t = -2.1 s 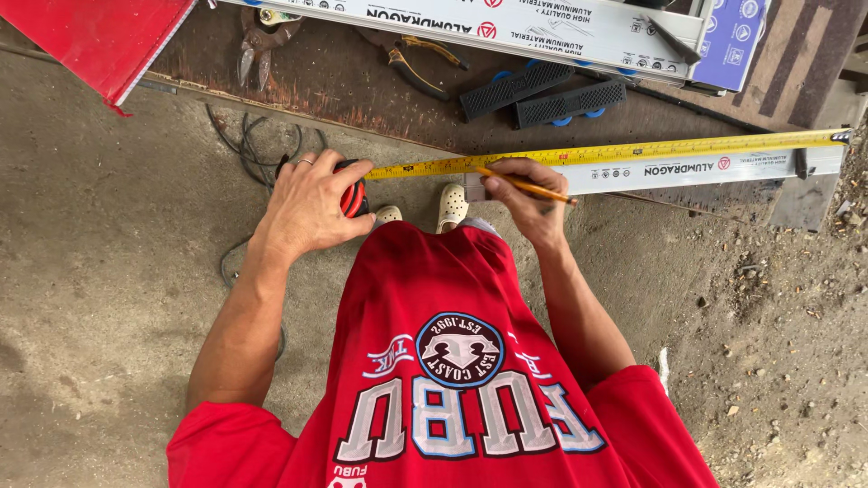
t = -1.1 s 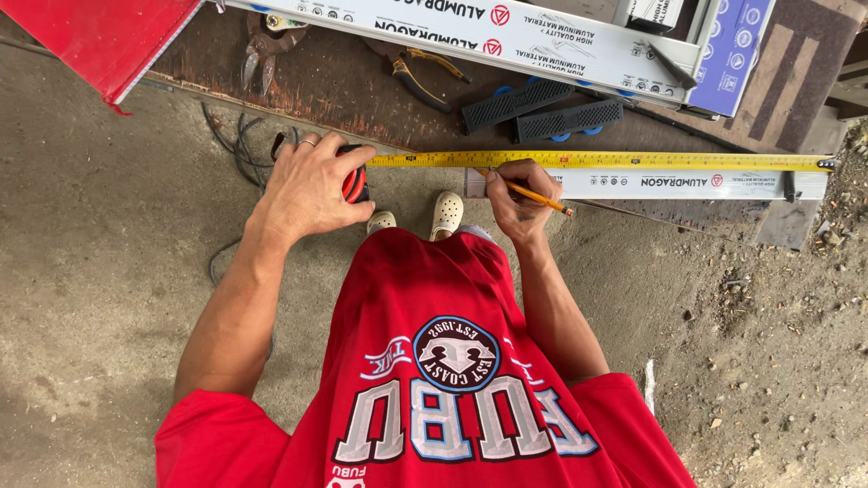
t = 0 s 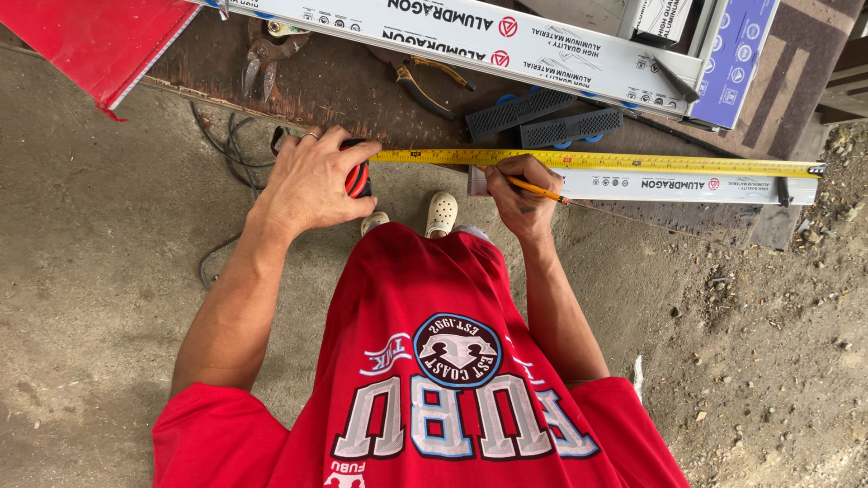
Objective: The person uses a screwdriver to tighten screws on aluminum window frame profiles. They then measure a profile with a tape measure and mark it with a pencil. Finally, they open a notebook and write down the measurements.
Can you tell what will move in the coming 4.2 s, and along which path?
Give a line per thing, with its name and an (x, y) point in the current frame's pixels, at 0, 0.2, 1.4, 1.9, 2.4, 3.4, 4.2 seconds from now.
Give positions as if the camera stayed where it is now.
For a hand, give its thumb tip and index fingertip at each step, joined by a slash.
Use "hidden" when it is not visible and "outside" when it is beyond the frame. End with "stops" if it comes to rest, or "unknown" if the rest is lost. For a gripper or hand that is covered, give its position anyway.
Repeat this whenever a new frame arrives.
red and black tape measure: (354, 174) (354, 175) (354, 172) (353, 221) (307, 234) (351, 182) (352, 164)
orange pencil: (530, 187) (531, 187) (566, 180) (620, 230) (641, 245) (666, 167) (661, 167)
left hand: (368, 210)/(374, 149) (369, 212)/(374, 151) (367, 207)/(374, 145) (369, 254)/(376, 193) (320, 268)/(333, 203) (365, 214)/(370, 149) (365, 199)/(373, 137)
right hand: (492, 169)/(503, 175) (492, 170)/(502, 177) (537, 160)/(539, 166) (654, 216)/(634, 186) (648, 220)/(636, 209) (638, 150)/(628, 165) (632, 148)/(634, 164)

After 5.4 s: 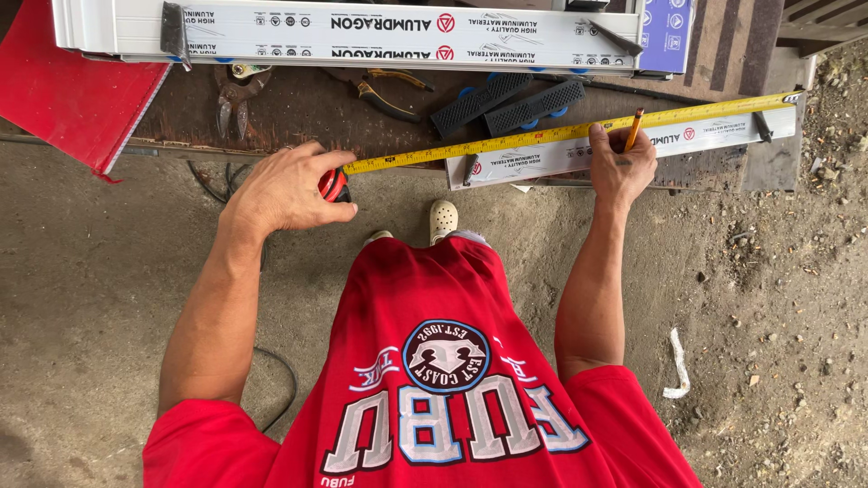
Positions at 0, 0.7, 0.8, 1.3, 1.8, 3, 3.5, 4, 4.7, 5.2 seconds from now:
red and black tape measure: (332, 186) (330, 183) (331, 182) (348, 190) (354, 217) (309, 107) stops
orange pencil: (633, 131) (632, 129) (632, 129) (650, 138) (535, 173) (364, 136) stops
red lined notebook: (79, 95) (79, 95) (79, 95) (79, 95) (79, 95) outside (49, 110) outside (15, 145) (18, 152)
left hand: (346, 216)/(346, 160) (345, 212)/(344, 158) (345, 212)/(345, 156) (362, 221)/(367, 165) (370, 257)/(353, 169) outside (16, 136)/(73, 100) outside/(55, 103) outside/(37, 131) outside/(65, 131)
right hand: (593, 117)/(605, 133) (590, 119)/(603, 132) (590, 118)/(603, 131) (687, 119)/(678, 104) (540, 153)/(504, 158) (150, 137)/(131, 75) (129, 150)/(121, 144) (22, 113)/(16, 126) (81, 94)/(73, 101) (66, 105)/(61, 114)

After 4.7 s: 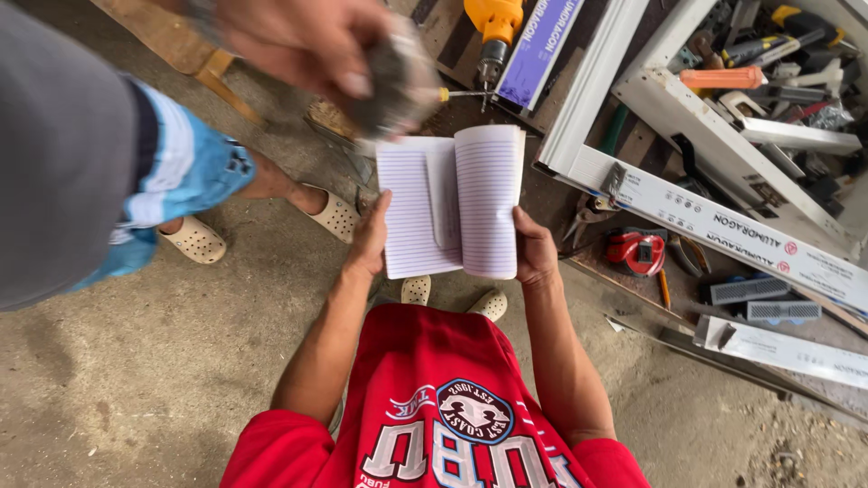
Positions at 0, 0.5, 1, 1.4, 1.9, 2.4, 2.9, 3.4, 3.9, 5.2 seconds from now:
red lined notebook: (450, 203) (445, 207) (443, 207) (448, 216) (437, 215) (451, 208) (460, 205) (461, 203) (452, 206) (449, 202)
left hand: (389, 181)/(416, 181) (401, 188)/(424, 185) (383, 186)/(402, 184) (390, 199)/(404, 206) (387, 191)/(408, 189) (380, 191)/(402, 195) (387, 187)/(408, 188) (384, 191)/(413, 189) (370, 201)/(401, 194) (364, 194)/(394, 190)
right hand: (512, 191)/(485, 185) (492, 191)/(467, 187) (492, 194)/(463, 195) (514, 220)/(513, 199) (474, 213)/(466, 205) (526, 210)/(529, 194) (467, 247)/(477, 212) (406, 268)/(451, 197) (551, 225)/(573, 207) (392, 288)/(406, 214)

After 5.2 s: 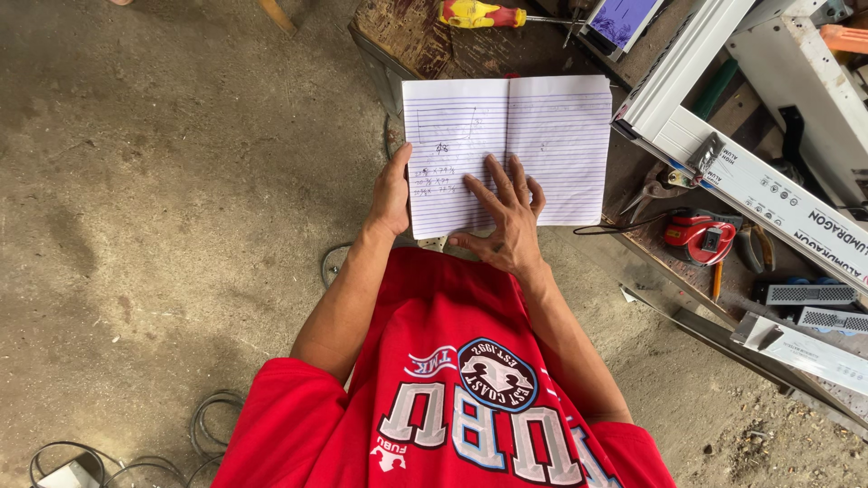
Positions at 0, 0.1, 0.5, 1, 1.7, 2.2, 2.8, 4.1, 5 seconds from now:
orange pencil: (717, 279) (717, 279) (717, 279) (717, 279) (717, 279) (717, 279) (717, 279) (831, 364) (604, 183)
red lined notebook: (506, 155) (506, 155) (508, 155) (534, 148) (553, 138) (565, 123) (520, 113) (575, 134) (565, 127)
left hand: (407, 131)/(439, 129) (409, 131)/(440, 129) (411, 124)/(447, 123) (442, 104)/(473, 108) (460, 132)/(473, 118) (478, 121)/(482, 102) (433, 115)/(448, 129) (623, 241)/(622, 227) (485, 151)/(483, 125)
right hand: (427, 243)/(453, 161) (427, 243)/(453, 162) (427, 240)/(456, 160) (444, 223)/(480, 149) (453, 205)/(498, 135) (465, 182)/(512, 116) (567, 293)/(576, 282) (810, 341)/(771, 341) (603, 206)/(616, 173)

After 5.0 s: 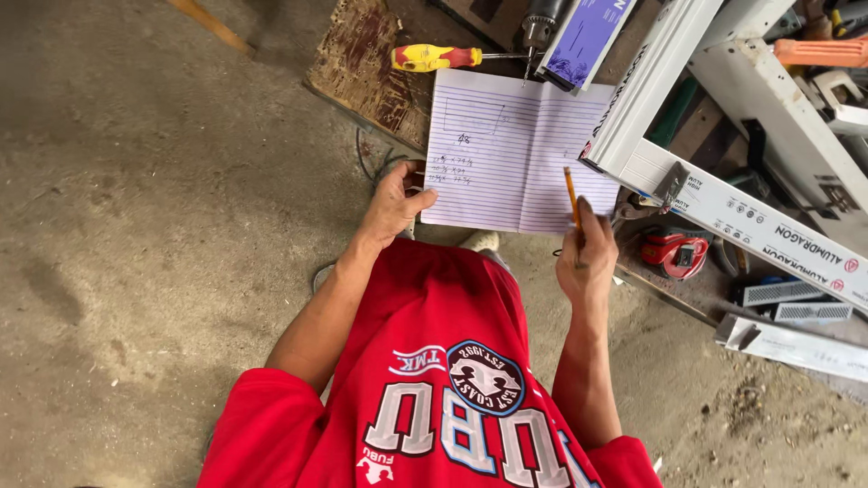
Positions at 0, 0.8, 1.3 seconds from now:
red lined notebook: (526, 153) (521, 161) (497, 163)
left hand: (448, 184)/(443, 154) (430, 174)/(445, 173) (451, 250)/(443, 243)
right hand: (574, 223)/(584, 189) (469, 254)/(473, 248) (450, 249)/(458, 247)

